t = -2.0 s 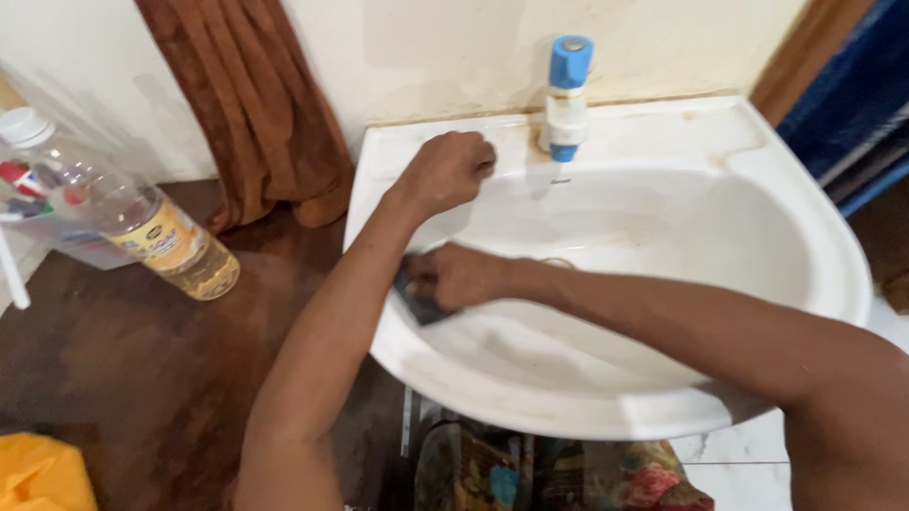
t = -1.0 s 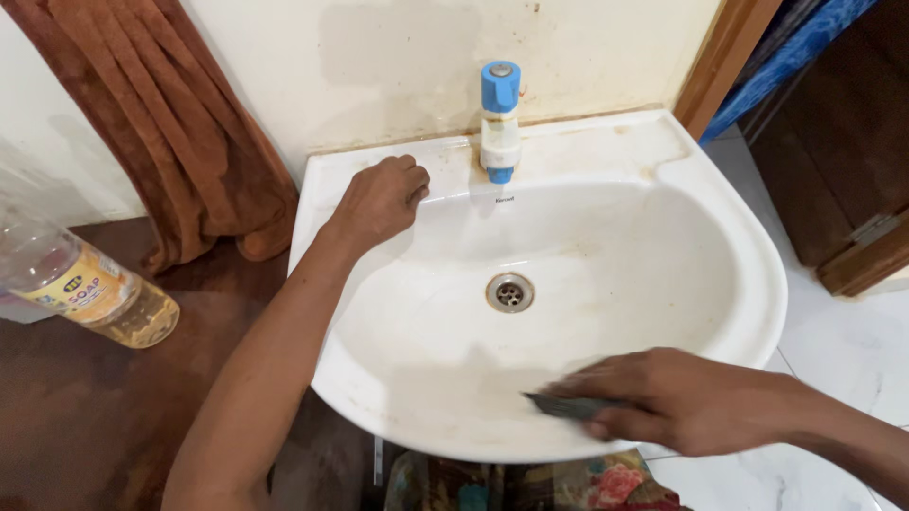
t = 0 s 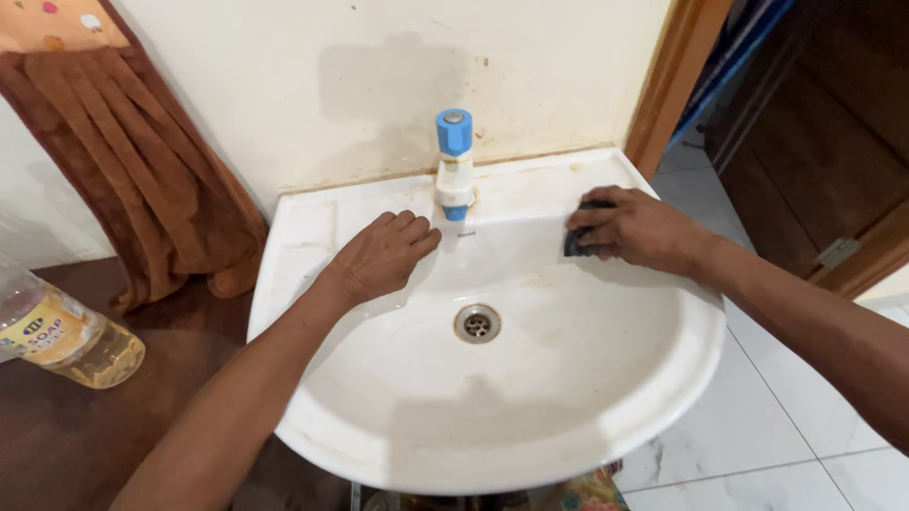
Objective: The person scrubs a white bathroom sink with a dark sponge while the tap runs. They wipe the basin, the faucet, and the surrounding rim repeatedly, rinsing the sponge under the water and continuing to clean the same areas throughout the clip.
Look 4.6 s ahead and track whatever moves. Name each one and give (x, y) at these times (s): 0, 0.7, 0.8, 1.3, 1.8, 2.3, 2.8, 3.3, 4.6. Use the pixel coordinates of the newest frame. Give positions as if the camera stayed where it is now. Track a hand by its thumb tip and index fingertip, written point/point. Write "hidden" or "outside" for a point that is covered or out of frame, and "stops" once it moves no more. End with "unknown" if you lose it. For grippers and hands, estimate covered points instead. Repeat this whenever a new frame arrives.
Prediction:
dark scouring sponge: (581, 236) (552, 271) (531, 326) (609, 352) (562, 342) (493, 260) (493, 263) (477, 258) (538, 164)
left hand: (406, 254)/(432, 240) (421, 278)/(459, 273) (424, 282)/(458, 277) (409, 274)/(459, 260) (412, 284)/(459, 267) (437, 163)/(436, 120) (451, 145)/(457, 116) (443, 160)/(438, 151) (448, 244)/(431, 192)
right hand: (601, 263)/(575, 247) (569, 297)/(568, 294) (541, 323)/(542, 320) (595, 354)/(609, 354) (542, 353)/(534, 342) (474, 239)/(467, 228) (466, 243)/(466, 242) (472, 227)/(450, 207) (542, 170)/(542, 154)

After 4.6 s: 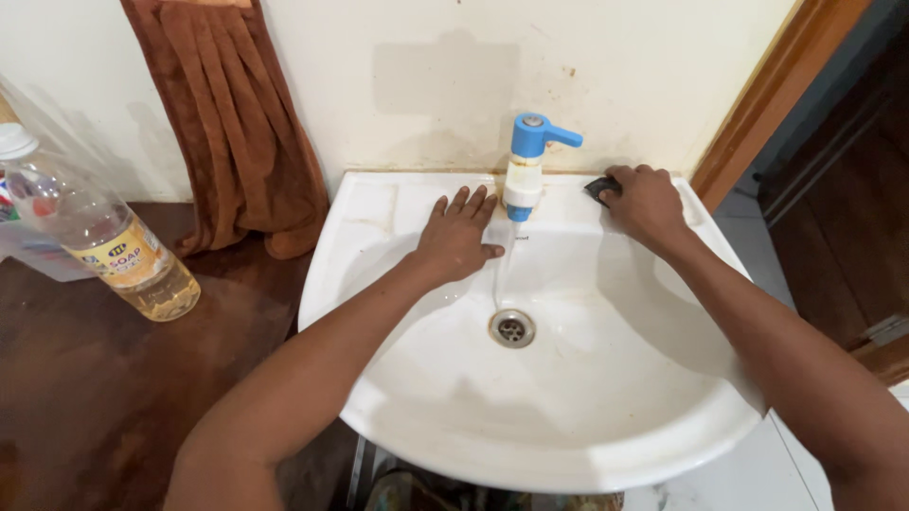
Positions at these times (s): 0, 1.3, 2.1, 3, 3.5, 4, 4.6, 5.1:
dark scouring sponge: (602, 187) (608, 192) (624, 194) (555, 227) (507, 280) (520, 319) (482, 339) (565, 244)
left hand: (499, 250)/(491, 197) (495, 263)/(487, 189) (494, 256)/(484, 189) (516, 242)/(514, 186) (532, 210)/(552, 181) (507, 221)/(519, 206) (489, 180)/(495, 178) (490, 203)/(493, 179)
right hand: (605, 194)/(607, 178) (607, 205)/(604, 185) (610, 188)/(630, 193) (552, 231)/(552, 219) (512, 241)/(496, 247) (532, 230)/(510, 228) (484, 377)/(480, 321) (560, 260)/(533, 235)

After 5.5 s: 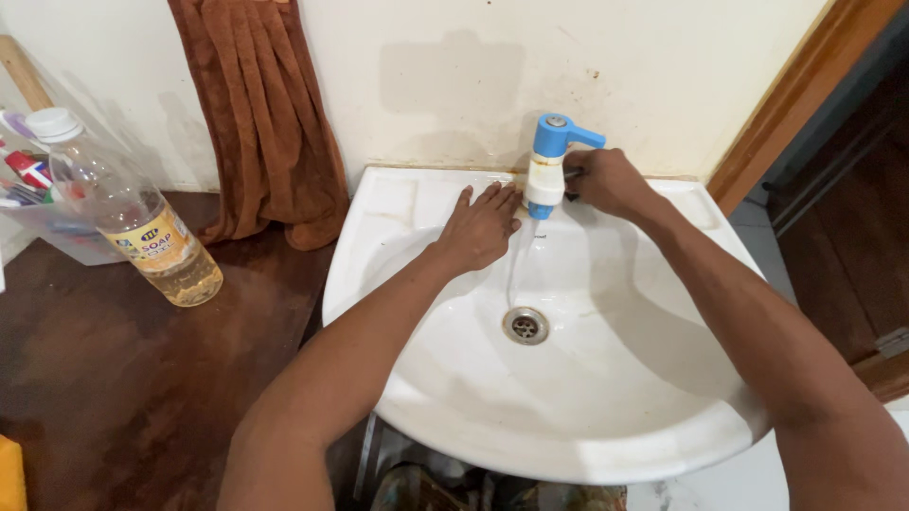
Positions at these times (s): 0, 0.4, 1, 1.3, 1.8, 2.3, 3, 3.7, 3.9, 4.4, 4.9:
dark scouring sponge: (572, 177) (587, 173) (566, 218) (518, 233) (503, 243) (494, 177) (508, 179) (506, 227) (522, 244) (503, 240) (417, 196)
left hand: (513, 223)/(515, 193) (524, 232)/(518, 187) (490, 251)/(488, 187) (513, 246)/(494, 216) (523, 259)/(494, 219) (488, 181)/(488, 175) (516, 192)/(500, 192) (494, 187)/(499, 188) (499, 215)/(518, 201) (463, 190)/(476, 188) (374, 149)/(385, 159)
right hand: (571, 183)/(561, 170) (576, 180)/(573, 173) (556, 221)/(568, 214) (533, 208)/(511, 210) (509, 234)/(494, 219) (532, 237)/(521, 241) (560, 231)/(543, 237) (515, 228)/(515, 225) (533, 240)/(524, 240) (496, 241)/(494, 228) (421, 195)/(424, 192)

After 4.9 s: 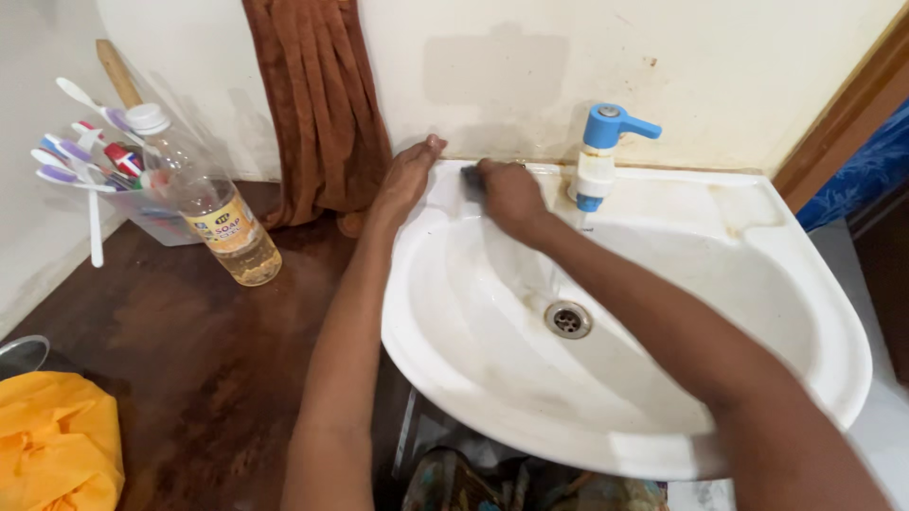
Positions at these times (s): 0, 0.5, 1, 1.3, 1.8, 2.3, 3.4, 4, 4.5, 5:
dark scouring sponge: (473, 180) (423, 269) (712, 384) (610, 262) (528, 218) (552, 279) (565, 363) (590, 242) (672, 176) (637, 159)
left hand: (435, 133)/(444, 144) (450, 163)/(443, 161) (481, 291)/(475, 202) (573, 253)/(587, 206) (537, 170)/(525, 175) (555, 260)/(570, 239) (568, 361)/(578, 330) (555, 178)/(556, 181) (611, 182)/(603, 148) (621, 199)/(611, 165)
right hand: (477, 179)/(480, 177) (426, 293)/(404, 253) (751, 398)/(696, 382) (614, 259)/(609, 253) (568, 235)/(555, 240) (525, 348)/(500, 316) (670, 340)/(656, 295) (586, 249)/(574, 202) (643, 165)/(645, 168) (639, 173)/(633, 164)

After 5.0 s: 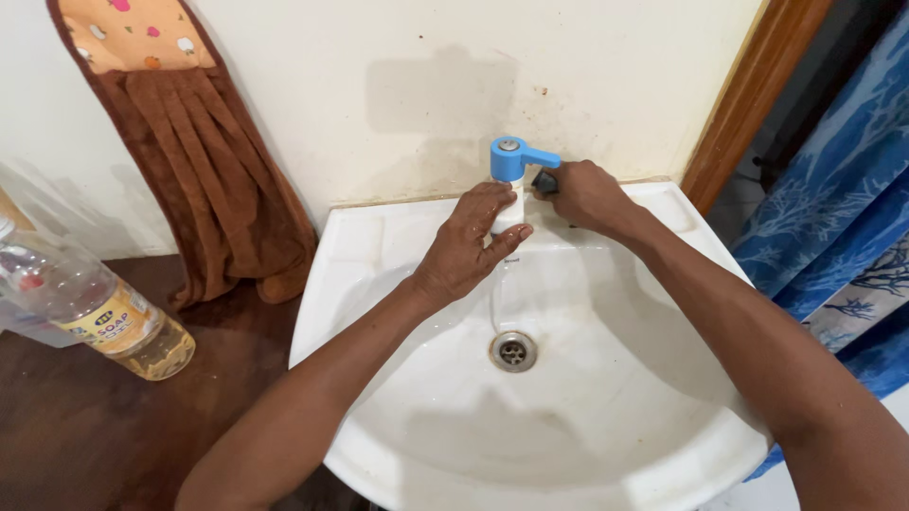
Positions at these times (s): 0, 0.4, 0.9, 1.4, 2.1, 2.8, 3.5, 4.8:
dark scouring sponge: (547, 182) (599, 195) (535, 206) (532, 205) (535, 199) (546, 213) (558, 229) (564, 414)
left hand: (526, 232)/(513, 197) (528, 223)/(502, 188) (518, 237)/(498, 197) (550, 166)/(533, 123) (528, 174)/(534, 132) (488, 212)/(481, 213) (488, 286)/(488, 204) (495, 289)/(489, 202)
right hand: (551, 195)/(545, 186) (587, 223)/(599, 177) (538, 220)/(535, 202) (542, 222)/(537, 204) (525, 211)/(527, 199) (536, 217)/(539, 207) (573, 239)/(558, 218) (540, 425)/(553, 410)

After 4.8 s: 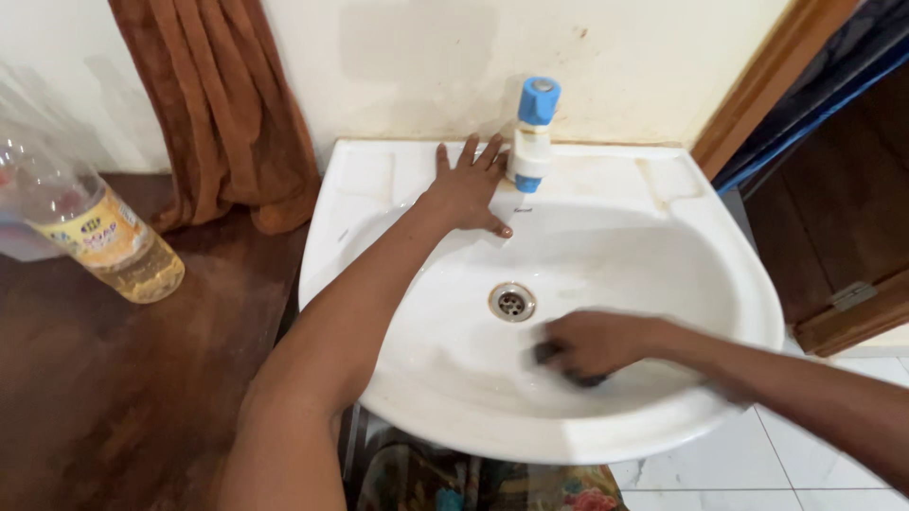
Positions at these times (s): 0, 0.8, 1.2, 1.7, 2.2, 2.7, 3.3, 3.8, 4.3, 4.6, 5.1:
dark scouring sponge: (568, 363) (608, 398) (625, 423) (379, 410) (387, 362) (479, 374) (475, 381) (463, 377) (385, 253) (553, 304) (411, 220)
left hand: (503, 243)/(503, 154) (498, 243)/(499, 155) (498, 227)/(494, 156) (439, 177)/(451, 157) (347, 166)/(330, 159) (352, 168)/(334, 165) (341, 159)/(339, 156) (340, 155)/(342, 155) (348, 154)/(347, 158) (344, 155)/(346, 157) (350, 141)/(349, 141)
right hand: (546, 373)/(556, 360) (631, 405)/(612, 381) (641, 437)/(603, 417) (392, 425)/(360, 407) (396, 374)/(368, 358) (465, 380)/(446, 377) (447, 375)/(447, 374) (463, 375)/(435, 368) (416, 268)/(406, 257) (508, 282)/(505, 284) (410, 255)/(394, 236)

